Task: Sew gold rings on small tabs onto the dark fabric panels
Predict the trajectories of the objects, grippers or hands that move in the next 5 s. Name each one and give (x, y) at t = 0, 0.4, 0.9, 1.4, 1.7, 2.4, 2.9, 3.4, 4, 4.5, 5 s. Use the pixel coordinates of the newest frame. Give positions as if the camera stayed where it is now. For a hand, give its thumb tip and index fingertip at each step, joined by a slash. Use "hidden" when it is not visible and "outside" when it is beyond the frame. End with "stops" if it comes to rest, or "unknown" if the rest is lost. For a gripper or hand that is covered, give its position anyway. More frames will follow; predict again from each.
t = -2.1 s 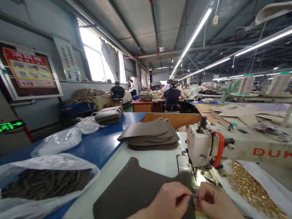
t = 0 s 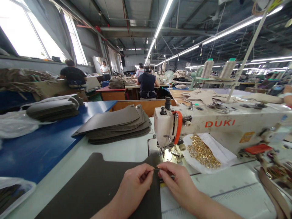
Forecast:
dark fabric panel: (100, 189) (100, 189) (100, 189) (100, 189) (100, 189) (100, 189) (100, 189) (100, 189) (103, 198) (107, 204) (108, 202)
small dark fabric tab: (155, 169) (156, 170) (155, 170) (155, 172) (154, 174) (155, 176) (157, 174) (157, 171) (159, 173) (163, 174) (164, 171)
small gold ring: (158, 168) (159, 169) (159, 170) (158, 174) (156, 174) (154, 175) (156, 173) (154, 172) (156, 172) hidden hidden
left hand: (152, 174)/(156, 178) (152, 174)/(157, 179) (156, 173)/(153, 170) (156, 168)/(155, 171) (158, 173)/(156, 172) (151, 180)/(151, 178) (157, 177)/(153, 173) (155, 175)/(152, 174) (148, 178)/(151, 168) (158, 173)/(161, 178) (158, 171)/(161, 177)
right hand: (161, 172)/(155, 174) (161, 171)/(156, 173) (161, 172)/(160, 172) (158, 174)/(159, 173) (157, 173)/(159, 172) (159, 180)/(159, 181) (159, 176)/(160, 179) (161, 175)/(160, 179) (164, 174)/(163, 174) unknown

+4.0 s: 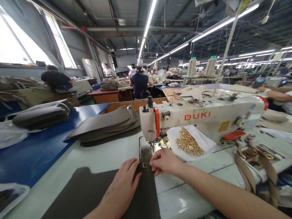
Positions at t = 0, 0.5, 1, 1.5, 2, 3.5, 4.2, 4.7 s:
dark fabric panel: (98, 195) (102, 200) (105, 196) (106, 192) (107, 191) (109, 185) (114, 177) (119, 168)
small dark fabric tab: (148, 165) (151, 166) (152, 164) (152, 164) (153, 167) (151, 164) (153, 154) (154, 150)
left hand: (138, 172)/(141, 162) (147, 165)/(150, 170) (147, 164)/(150, 169) (147, 163)/(149, 169) (148, 162)/(150, 168) (149, 161)/(152, 166) (151, 154)/(154, 157) (151, 148)/(155, 151)

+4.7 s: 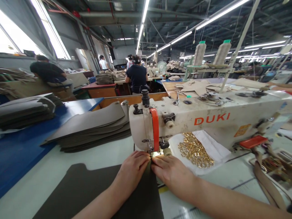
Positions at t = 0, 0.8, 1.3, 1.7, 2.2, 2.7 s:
dark fabric panel: (103, 192) (100, 195) (100, 192) (102, 184) (105, 182) (103, 184)
left hand: (148, 158)/(152, 161) (148, 157)/(151, 160) (146, 162)/(151, 159) stops
right hand: (156, 173)/(153, 171) (156, 174)/(153, 171) (154, 179)/(153, 177) (154, 178)/(154, 176) stops

